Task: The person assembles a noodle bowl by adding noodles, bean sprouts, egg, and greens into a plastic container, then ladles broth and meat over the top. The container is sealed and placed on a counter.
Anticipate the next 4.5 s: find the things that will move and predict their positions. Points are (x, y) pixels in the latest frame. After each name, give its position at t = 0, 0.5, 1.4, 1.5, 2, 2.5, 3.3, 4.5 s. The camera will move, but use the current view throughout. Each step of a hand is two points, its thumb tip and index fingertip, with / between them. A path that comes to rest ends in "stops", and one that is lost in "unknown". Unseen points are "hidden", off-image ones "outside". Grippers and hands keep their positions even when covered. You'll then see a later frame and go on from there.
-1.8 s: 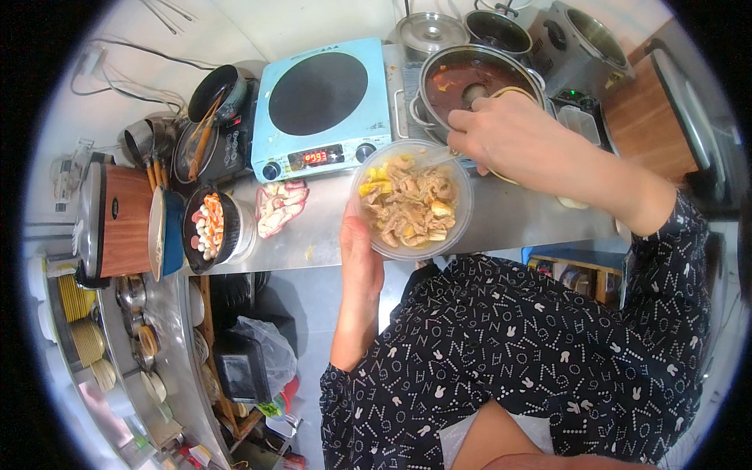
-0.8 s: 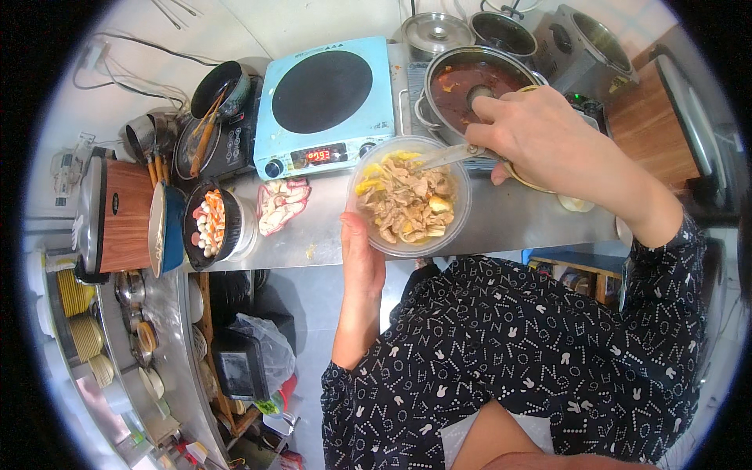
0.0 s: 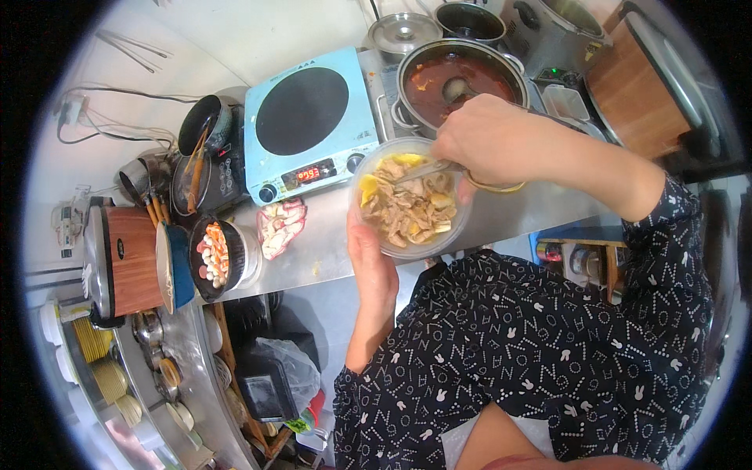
clear plastic bowl of noodles and meat: (411, 199) (379, 201) (437, 200) (433, 201) (419, 203) (427, 205) (415, 207) (392, 170)
brass-handled scissors: (448, 163) (527, 164) (469, 186) (464, 180) (479, 169) (460, 181) (457, 171) (488, 190)
black-handled soup ladle: (470, 94) (470, 94) (470, 94) (470, 94) (470, 94) (470, 94) (470, 94) (524, 102)
left hand: (351, 225)/(368, 187) (323, 225)/(349, 194) (385, 213)/(398, 183) (380, 216)/(396, 182) (359, 219)/(382, 188) (371, 217)/(393, 183) (359, 223)/(377, 194) (341, 194)/(364, 167)
right hand: (472, 194)/(463, 154) (532, 202)/(526, 160) (483, 206)/(476, 172) (483, 203)/(475, 172) (500, 203)/(489, 157) (477, 212)/(478, 176) (476, 206)/(472, 162) (547, 133)/(527, 115)

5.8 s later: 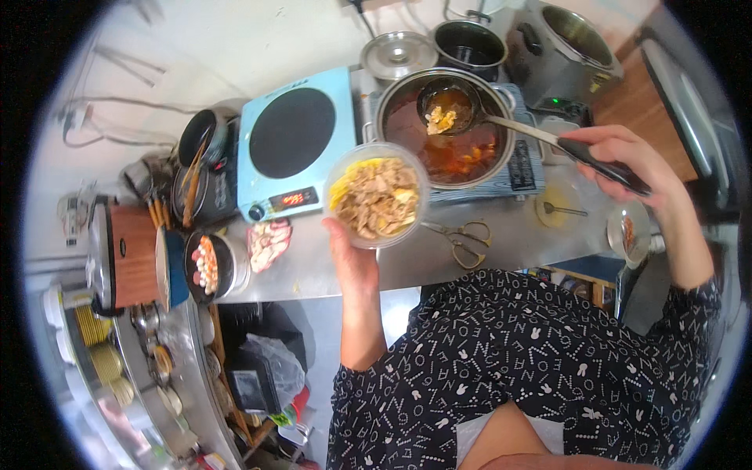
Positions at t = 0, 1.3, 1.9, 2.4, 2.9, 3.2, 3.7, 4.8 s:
clear plastic bowl of noodles and meat: (376, 196) (340, 210) (354, 205) (364, 200) stops
black-handled soup ladle: (531, 132) (500, 126) (504, 133) (516, 137) (487, 172) (453, 183) (500, 131) (509, 141)
left hand: (319, 221)/(345, 195) (288, 243)/(307, 205) (297, 235)/(324, 198) (308, 228)/(338, 194) (319, 223)/(346, 196) (315, 222)/(344, 193) (309, 224)/(338, 192) (314, 225)/(344, 195)
right hand: (597, 151)/(566, 143) (543, 173)/(525, 135) (550, 175)/(532, 145) (555, 144)/(532, 142) (565, 187)/(527, 177) (537, 240)/(499, 195) (547, 175)/(527, 137) (579, 158)/(546, 151)

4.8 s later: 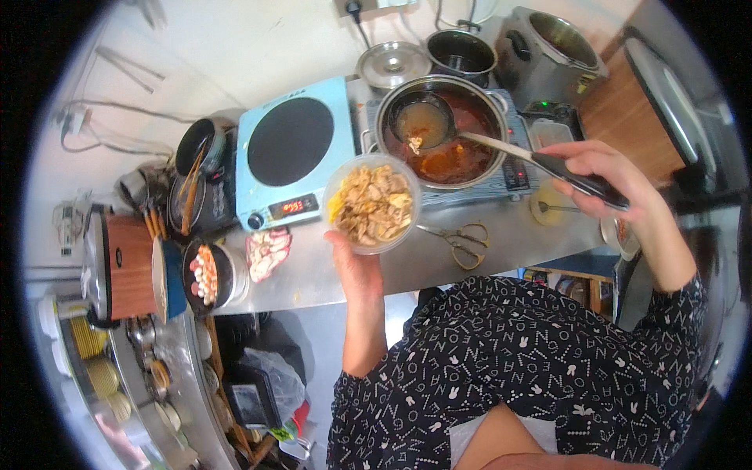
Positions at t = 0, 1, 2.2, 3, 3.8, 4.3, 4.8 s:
clear plastic bowl of noodles and meat: (371, 203) (366, 205) (372, 206) (370, 200) (359, 203) (368, 189) (482, 194)
black-handled soup ladle: (510, 149) (502, 147) (479, 179) (457, 188) (478, 153) (460, 174) (460, 174)
left hand: (322, 233)/(347, 203) (318, 235)/(342, 202) (323, 232)/(344, 200) (319, 230)/(342, 198) (312, 240)/(334, 201) (296, 217)/(329, 179) (431, 201)/(458, 174)
right hand: (574, 164)/(543, 158) (541, 186)/(525, 151) (555, 194)/(518, 183) (525, 244)/(498, 194) (545, 228)/(525, 176) (496, 221)/(497, 198) (556, 212)/(560, 200)

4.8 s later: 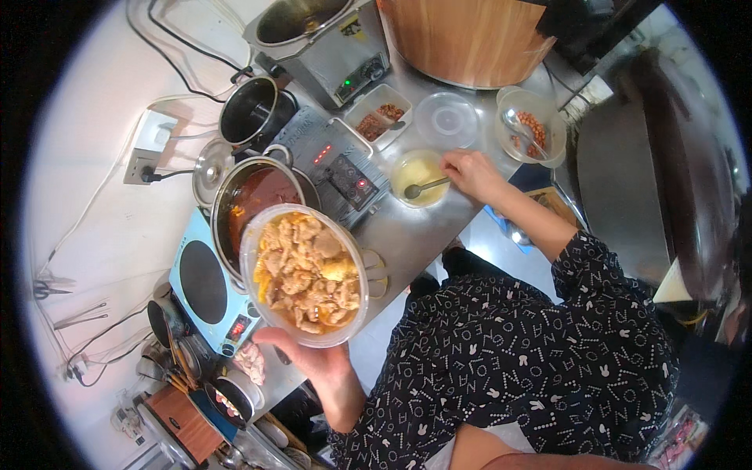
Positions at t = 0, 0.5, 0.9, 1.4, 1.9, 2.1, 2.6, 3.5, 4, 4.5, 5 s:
clear plastic bowl of noodles and meat: (304, 275) (364, 269) (367, 261) (371, 252) (378, 227) (372, 230) (360, 227) (364, 189) (363, 196) (352, 212) (353, 205)
small dark metal spoon: (427, 186) (440, 176) (423, 176) (428, 177) (433, 164) (429, 192) (439, 191) stops
shiny steel spoon with gold tip: (391, 127) (391, 127) (391, 127) (391, 127) (391, 127) (391, 127) (383, 117) (386, 147) (394, 114) (402, 120) (410, 107)
left hand: (252, 339)/(277, 274) (319, 306)/(340, 263) unknown
right hand: (442, 176)/(439, 160) (453, 175)/(455, 170) (438, 165)/(442, 164) (455, 164)/(454, 174) (466, 175)/(466, 171) (443, 179)/(436, 156) (388, 115)/(394, 113) (411, 113)/(415, 126) (422, 87)/(419, 99) (409, 113)/(406, 108) (423, 70)/(427, 81)

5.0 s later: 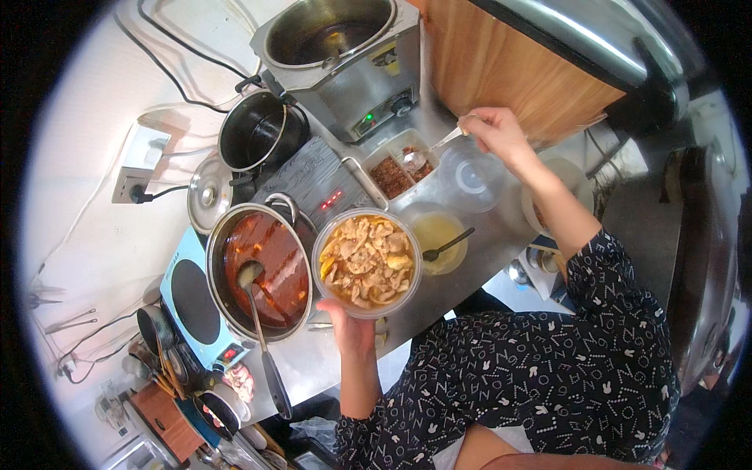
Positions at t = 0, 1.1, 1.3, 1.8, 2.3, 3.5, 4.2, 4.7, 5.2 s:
clear plastic bowl of noodles and meat: (367, 263) (365, 265) (373, 257) (381, 243) (372, 255) (359, 216) (355, 217) (371, 251) (421, 336)
shiny steel spoon with gold tip: (434, 147) (435, 144) (441, 143) (417, 201) (452, 184) stops
long steel oil ladle: (335, 49) (335, 49) (335, 49) (335, 49) (335, 49) (488, 136) (483, 308) (418, 62) hidden
clear round plastic lid: (471, 179) (471, 179) (471, 179) (471, 179) (471, 179) (471, 179) (471, 179) (471, 179) (492, 198)
left hand: (314, 302)/(339, 259) (311, 303)/(336, 262) (315, 290)/(341, 253) (325, 276)/(353, 237) (316, 294)/(343, 251) (298, 268)/(324, 208) (295, 267)/(316, 203) (310, 313)/(331, 238) (375, 361)/(398, 322)
right hand: (458, 120)/(461, 132) (454, 117)/(461, 125) (467, 115)/(471, 131) (452, 194)/(453, 196) (437, 165)/(435, 123) (638, 130)/(602, 112) (547, 349)/(539, 350) (452, 103)/(433, 98) (501, 223)/(496, 204)

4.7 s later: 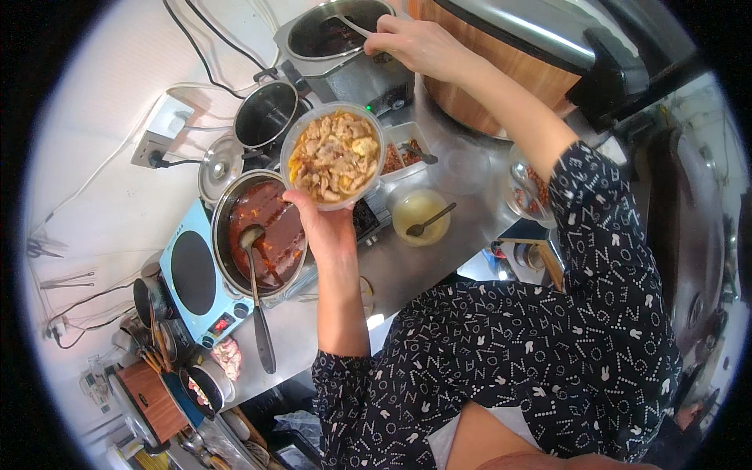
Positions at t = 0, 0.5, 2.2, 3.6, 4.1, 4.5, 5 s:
clear plastic bowl of noodles and meat: (334, 156) (391, 264) outside outside outside outside outside
clear round plastic lid: (465, 167) (472, 146) (309, 410) outside outside outside outside
left hand: (280, 194)/(307, 157) (346, 290)/(371, 257) outside outside outside outside unknown
right hand: (385, 51)/(371, 49) (471, 180)/(464, 163) (292, 469)/(293, 466) outside outside outside outside

